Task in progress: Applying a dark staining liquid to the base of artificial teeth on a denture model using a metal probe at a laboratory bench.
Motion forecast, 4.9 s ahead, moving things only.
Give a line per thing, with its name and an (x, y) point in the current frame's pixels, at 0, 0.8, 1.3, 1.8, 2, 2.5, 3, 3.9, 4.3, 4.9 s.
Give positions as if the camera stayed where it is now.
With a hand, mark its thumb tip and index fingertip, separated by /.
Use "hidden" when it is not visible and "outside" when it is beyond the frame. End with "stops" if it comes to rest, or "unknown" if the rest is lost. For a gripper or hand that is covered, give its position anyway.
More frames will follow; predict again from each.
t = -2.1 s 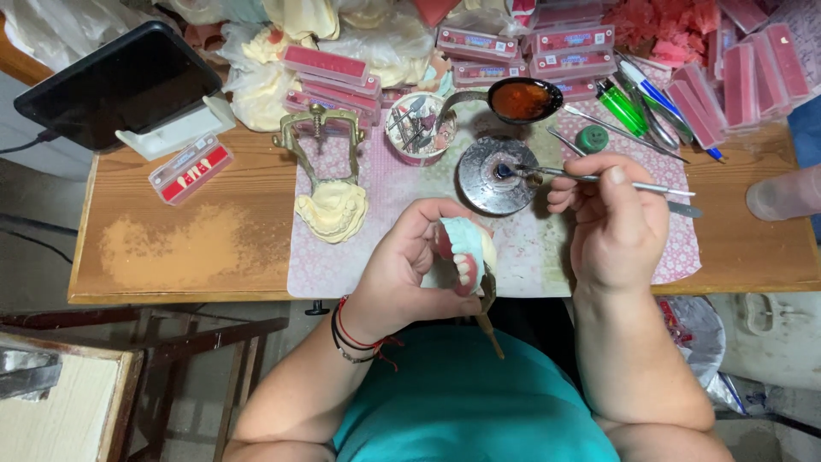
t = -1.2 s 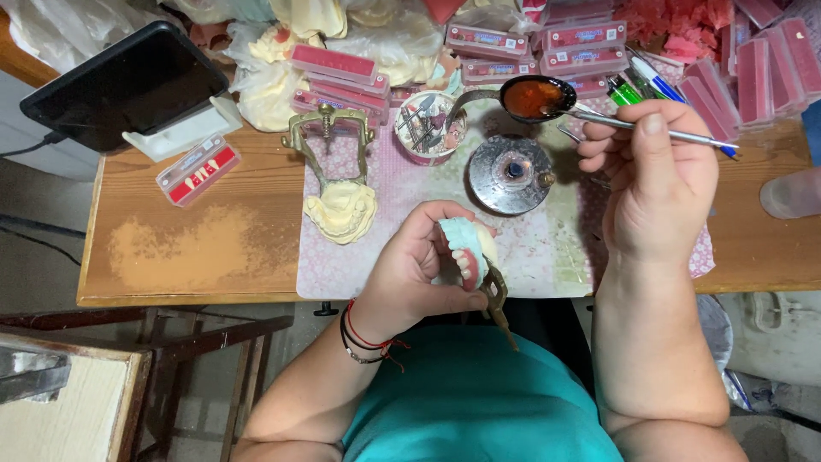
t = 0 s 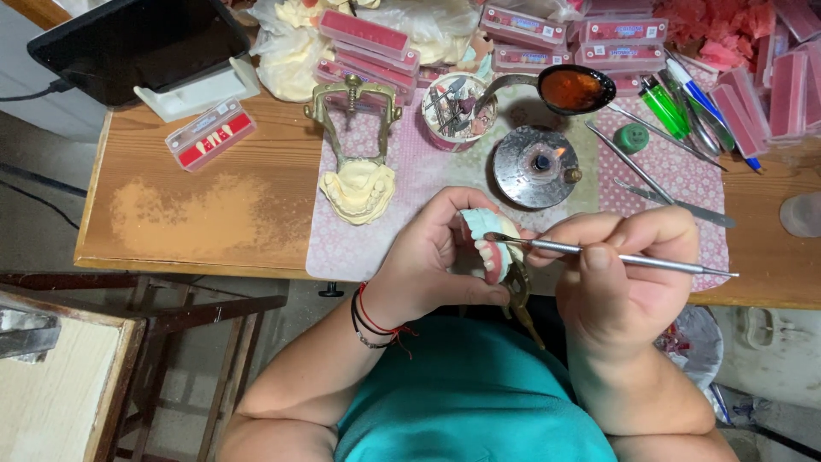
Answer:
double-ended metal wax probe: (611, 255) (606, 262) (606, 265) (607, 262) (607, 262) (606, 264) (610, 268) (597, 304) (705, 133) (690, 136)
right hand: (595, 248)/(622, 244) (590, 252)/(619, 254) (588, 256)/(619, 257) (588, 254)/(616, 253) (587, 255)/(618, 253) (584, 257)/(616, 256) (593, 258)/(623, 261) (575, 294)/(605, 303) (697, 114)/(716, 125) (672, 110)/(693, 123)

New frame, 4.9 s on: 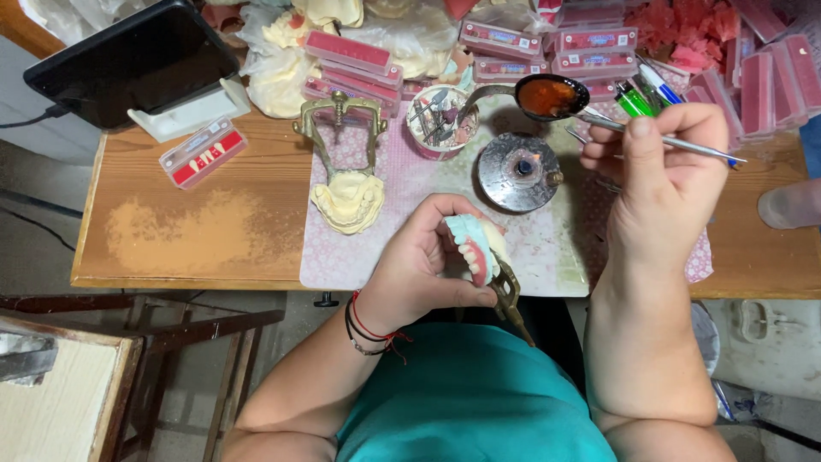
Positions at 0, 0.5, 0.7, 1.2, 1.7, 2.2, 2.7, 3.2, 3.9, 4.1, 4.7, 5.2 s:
double-ended metal wax probe: (657, 136) (588, 268) (586, 271) (585, 273) (583, 271) (585, 270) (583, 274) (580, 280) (585, 291) (578, 297) (572, 308) (573, 313)
right hand: (638, 112)/(659, 124) (572, 261)/(603, 261) (570, 264)/(602, 264) (567, 264)/(601, 265) (566, 261)/(601, 263) (566, 258)/(601, 261) (560, 261)/(598, 267) (556, 268)/(592, 276) (566, 278)/(600, 283) (561, 282)/(591, 291) (549, 294)/(577, 322) (551, 298)/(582, 322)

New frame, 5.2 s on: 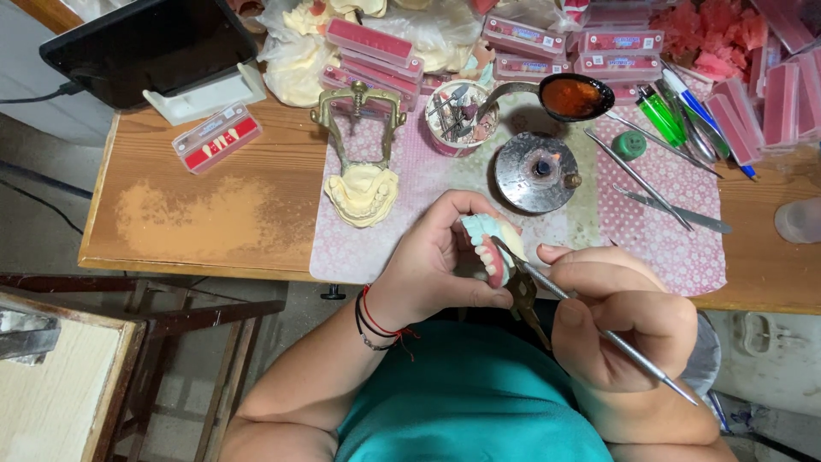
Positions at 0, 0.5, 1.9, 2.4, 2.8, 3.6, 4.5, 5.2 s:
double-ended metal wax probe: (594, 321) (593, 323) (615, 327) (645, 186) (643, 194) (645, 195) (599, 255) (605, 265)
right hand: (573, 305)/(603, 331) (572, 307)/(599, 331) (601, 316)/(638, 332) (646, 167)/(631, 173) (652, 176)/(628, 177) (649, 178)/(633, 181) (614, 259)/(594, 248) (618, 272)/(597, 259)

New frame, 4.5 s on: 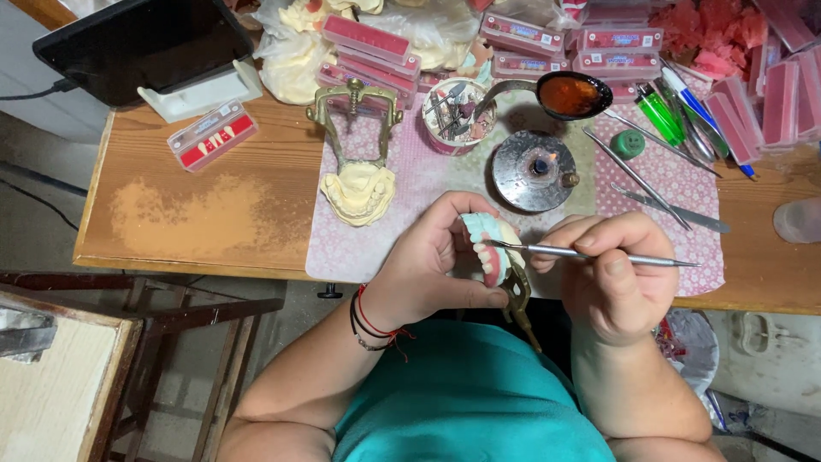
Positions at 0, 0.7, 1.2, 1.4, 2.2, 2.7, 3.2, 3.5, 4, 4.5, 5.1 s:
double-ended metal wax probe: (593, 254) (598, 265) (598, 263) (598, 271) (607, 271) (607, 271) (606, 279) (684, 217) (673, 147) (639, 227) (612, 237)
right hand: (607, 259)/(588, 247) (611, 272)/(591, 259) (613, 270)/(593, 257) (619, 276)/(595, 267) (630, 279)/(595, 266) (625, 277)/(591, 267) (621, 283)/(589, 275) (676, 184)/(658, 202) (664, 130)/(650, 129) (649, 227)/(624, 213) (637, 236)/(615, 229)

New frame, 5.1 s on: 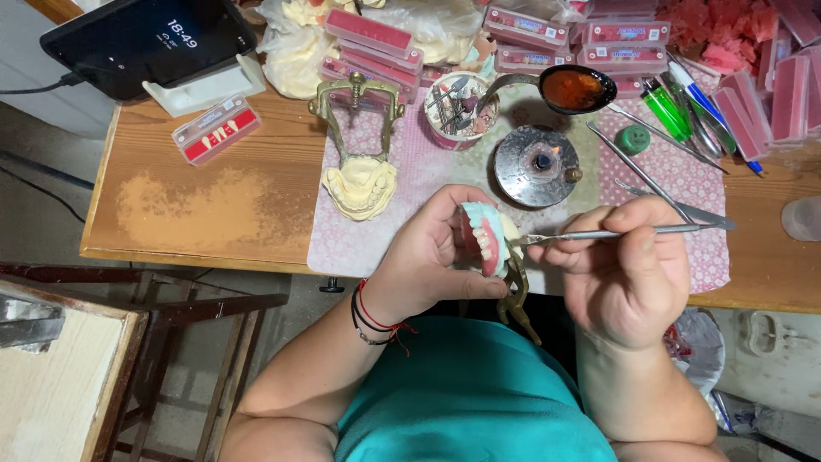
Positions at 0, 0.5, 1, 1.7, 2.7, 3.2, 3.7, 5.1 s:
double-ended metal wax probe: (614, 234) (618, 243) (603, 262) (601, 257) (610, 261) (604, 251) (603, 245) (601, 264)
right hand: (640, 233)/(617, 226) (650, 239)/(614, 235) (617, 266)/(591, 257) (608, 260)/(588, 248) (614, 266)/(591, 256) (613, 250)/(587, 244) (609, 246)/(585, 240) (616, 266)/(583, 262)

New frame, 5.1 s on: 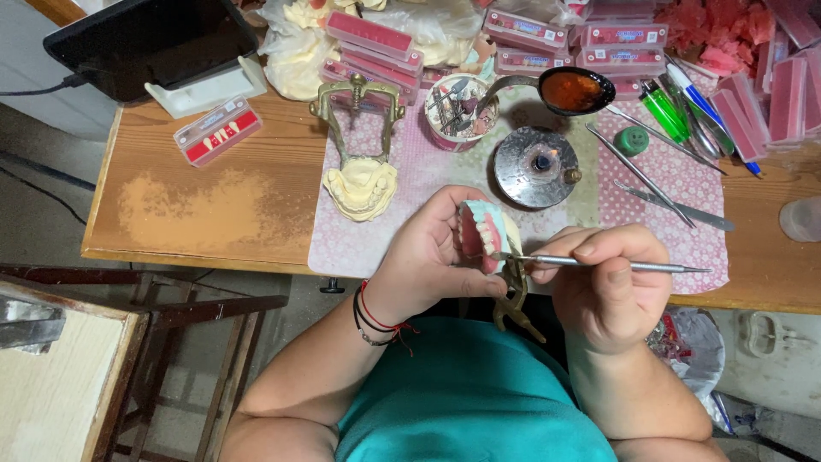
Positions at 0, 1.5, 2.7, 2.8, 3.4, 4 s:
double-ended metal wax probe: (599, 263) (640, 188) (644, 192) (646, 196) (604, 269) (610, 269)
right hand: (614, 265)/(582, 261) (643, 172)/(613, 166) (640, 181)/(619, 173) (636, 190)/(622, 181) (609, 273)/(581, 268) (613, 274)/(586, 269)

